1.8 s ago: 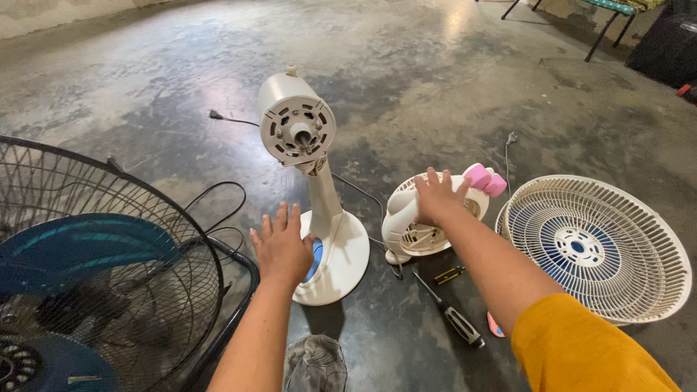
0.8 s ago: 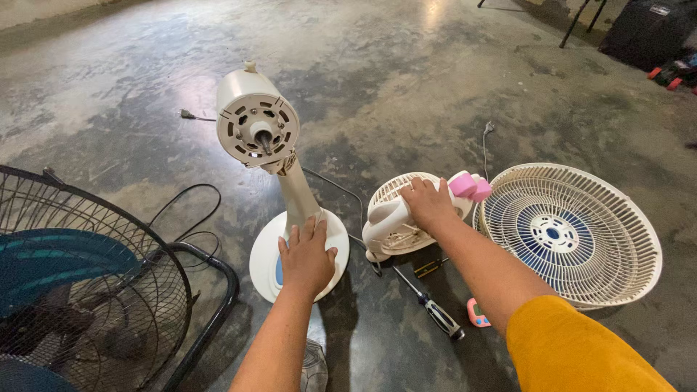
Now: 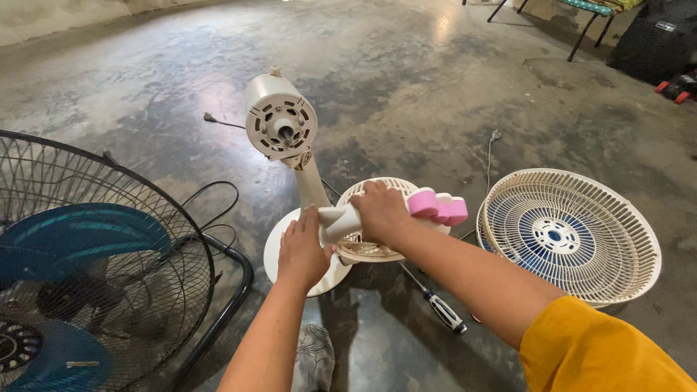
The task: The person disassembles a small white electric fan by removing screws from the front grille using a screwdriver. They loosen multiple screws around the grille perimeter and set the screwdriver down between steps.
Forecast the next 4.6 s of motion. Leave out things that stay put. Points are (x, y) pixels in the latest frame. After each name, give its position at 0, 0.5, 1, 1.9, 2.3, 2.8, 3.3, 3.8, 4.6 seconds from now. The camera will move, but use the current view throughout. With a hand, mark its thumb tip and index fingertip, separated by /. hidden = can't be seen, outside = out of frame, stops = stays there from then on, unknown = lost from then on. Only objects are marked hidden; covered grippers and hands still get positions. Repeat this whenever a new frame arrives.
small white fan with pink bow: (383, 221) (366, 244) (351, 276) (372, 283) (376, 285) (374, 280) stops
white fan stand with motor: (307, 180) (307, 180) (307, 180) (307, 180) (307, 180) (307, 180) (294, 175) (299, 167) (417, 128)
left hand: (332, 246)/(313, 205) (324, 259)/(312, 222) (320, 290)/(303, 258) (319, 272)/(313, 234) (322, 277)/(298, 230) (290, 200)/(259, 175) (279, 159)/(238, 122) (273, 142)/(242, 95) (396, 115)/(372, 59)
right hand: (366, 232)/(357, 207) (346, 248)/(331, 223) (334, 277)/(313, 251) (359, 281)/(347, 249) (381, 297)/(350, 258) (323, 187)/(329, 164) (296, 153)/(299, 116) (299, 138)/(311, 90) (421, 106)/(441, 45)

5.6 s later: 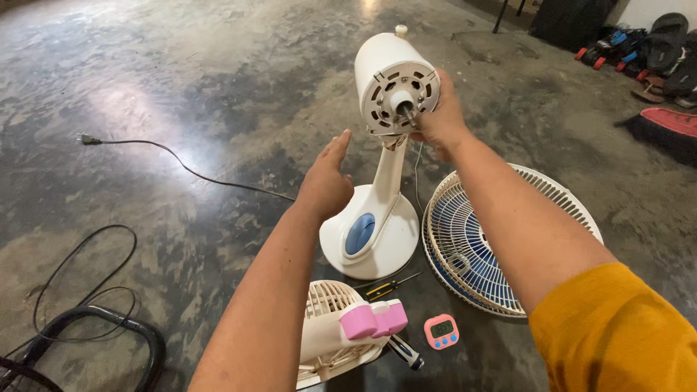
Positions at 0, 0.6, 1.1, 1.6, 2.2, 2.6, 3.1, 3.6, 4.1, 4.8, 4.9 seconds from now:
small white fan with pink bow: (332, 332) (332, 332) (332, 332) (332, 332) (300, 336) (290, 331) (240, 321) (233, 326) stops
left hand: (345, 181)/(346, 131) (297, 210)/(299, 155) (240, 268)/(231, 211) (230, 337)/(214, 284) (247, 362)/(231, 334) (230, 344)/(209, 336) (178, 338)/(159, 337) (169, 345)/(155, 328) (267, 297)/(244, 256) (369, 304)/(369, 270) (370, 307)/(371, 273)
right hand: (405, 113)/(427, 68) (381, 159)/(408, 135) (299, 227)/(306, 200) (269, 289)/(273, 260) (266, 309)/(268, 276) (313, 346)/(285, 287) (273, 293)/(261, 259) (269, 294)/(249, 258) (346, 275)/(342, 237) (402, 296)/(398, 276) (400, 302)/(394, 281)

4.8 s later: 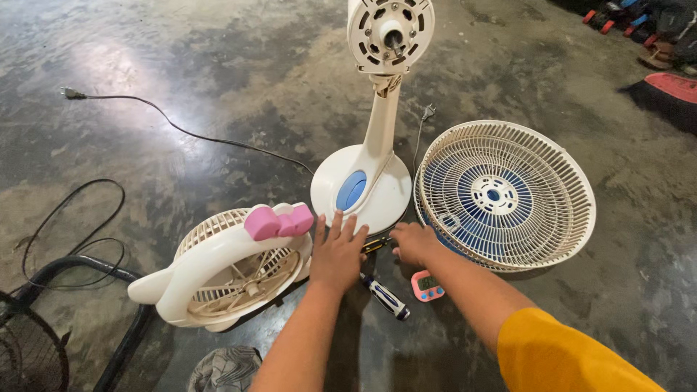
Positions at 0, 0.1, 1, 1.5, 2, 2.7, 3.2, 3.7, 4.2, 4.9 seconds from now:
small white fan with pink bow: (234, 268) (234, 268) (234, 268) (234, 268) (234, 268) (235, 274) (242, 264) (264, 244) (263, 241) (242, 246)
yellow and black screwdriver: (379, 244) (379, 244) (381, 241) (381, 192) (291, 215) (132, 272) (132, 289) (130, 295) (146, 289) (152, 288)
left hand: (362, 258)/(363, 226) (363, 261)/(366, 229) (355, 267)/(355, 238) (347, 260)/(338, 251) (264, 254)/(247, 220) (122, 294)/(108, 287) (124, 313)/(115, 305) (123, 316)/(116, 308) (137, 308)/(131, 299) (141, 308)/(135, 297)
right hand: (396, 255)/(392, 237) (394, 261)/(388, 242) (401, 269)/(391, 254) (392, 203)/(392, 202) (298, 217)/(305, 212) (218, 242)/(213, 222) (220, 239)/(233, 212) (238, 235)/(246, 205) (241, 239)/(245, 205) (253, 256)/(232, 206)

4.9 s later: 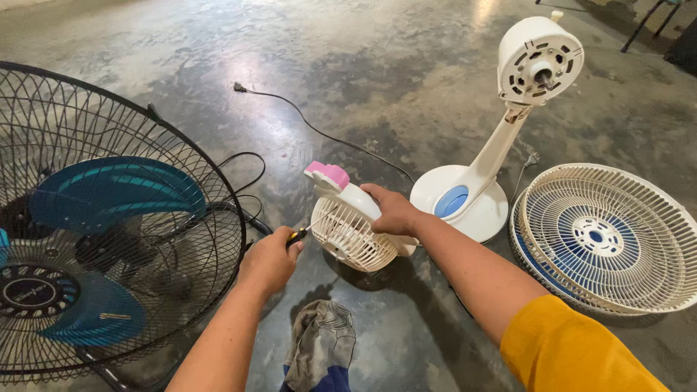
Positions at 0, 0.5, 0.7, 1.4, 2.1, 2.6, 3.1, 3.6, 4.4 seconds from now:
small white fan with pink bow: (357, 223) (360, 229) (361, 230) (359, 227) (367, 239) (371, 236) (372, 220) stops
yellow and black screwdriver: (303, 233) (299, 231) (299, 230) (299, 212) (323, 187) (328, 185) (331, 211) (348, 195) (361, 196)
left hand: (299, 243)/(291, 236) (297, 243)/(289, 236) (297, 242)/(289, 236) (303, 223)/(285, 226) (341, 202)/(329, 190) (342, 200)/(330, 186) (337, 223)/(328, 211) (349, 210)/(337, 194) (358, 206)/(356, 194)
right hand: (374, 229)/(363, 186) (360, 222)/(363, 206) (372, 223)/(362, 206) (400, 223)/(376, 197) (400, 227)/(380, 200) (372, 205)/(377, 181) (391, 176)/(392, 165) (396, 169)/(401, 148) (385, 175)/(391, 164)

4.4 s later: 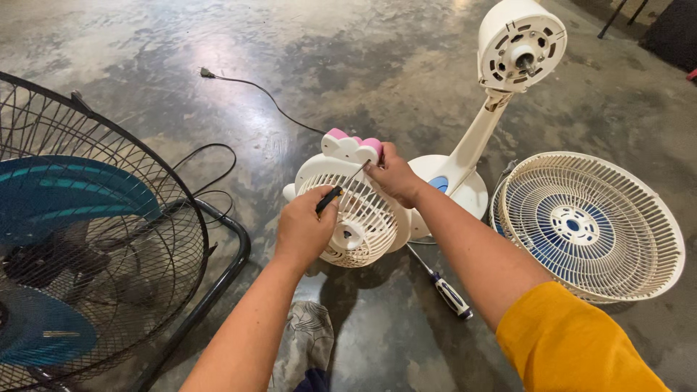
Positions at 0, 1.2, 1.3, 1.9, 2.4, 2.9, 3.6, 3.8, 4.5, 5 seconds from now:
left hand: (334, 201)/(332, 188) (333, 201)/(330, 188) (333, 201)/(330, 188) (332, 200)/(334, 192) (343, 205)/(344, 187) (326, 194)/(323, 182) (327, 198)/(312, 184) (323, 198)/(319, 188) (328, 200)/(313, 189) (326, 194)/(318, 196)

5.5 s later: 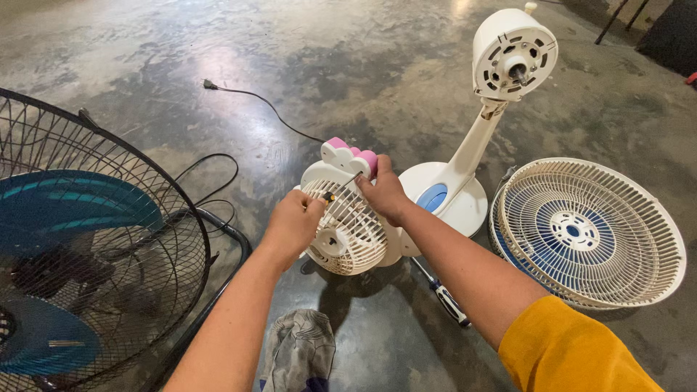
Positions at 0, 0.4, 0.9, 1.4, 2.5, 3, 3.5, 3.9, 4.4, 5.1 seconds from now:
small white fan with pink bow: (347, 216) (349, 216) (348, 217) (349, 215) (348, 217) (341, 214) (312, 217) (319, 220) (324, 215) (316, 217)
yellow and black screwdriver: (330, 196) (331, 192) (327, 196) (336, 196) (306, 202) (308, 195) (281, 202) (275, 208) (294, 205) (399, 197)
left hand: (319, 202)/(315, 209) (326, 202)/(319, 198) (321, 203)/(314, 198) (329, 210)/(317, 196) (313, 216)/(290, 222) (311, 211)/(302, 215) (286, 219)/(278, 227) (278, 224)/(273, 233) (297, 221)/(295, 228) (394, 223)/(386, 200)
right hand: (357, 178)/(369, 169) (358, 177)/(371, 169) (355, 178)/(369, 169) (359, 176)/(371, 165) (352, 182)/(359, 157) (339, 182)/(345, 153) (300, 180)/(307, 148) (303, 183)/(309, 148) (324, 188)/(329, 168) (409, 246)/(410, 237)

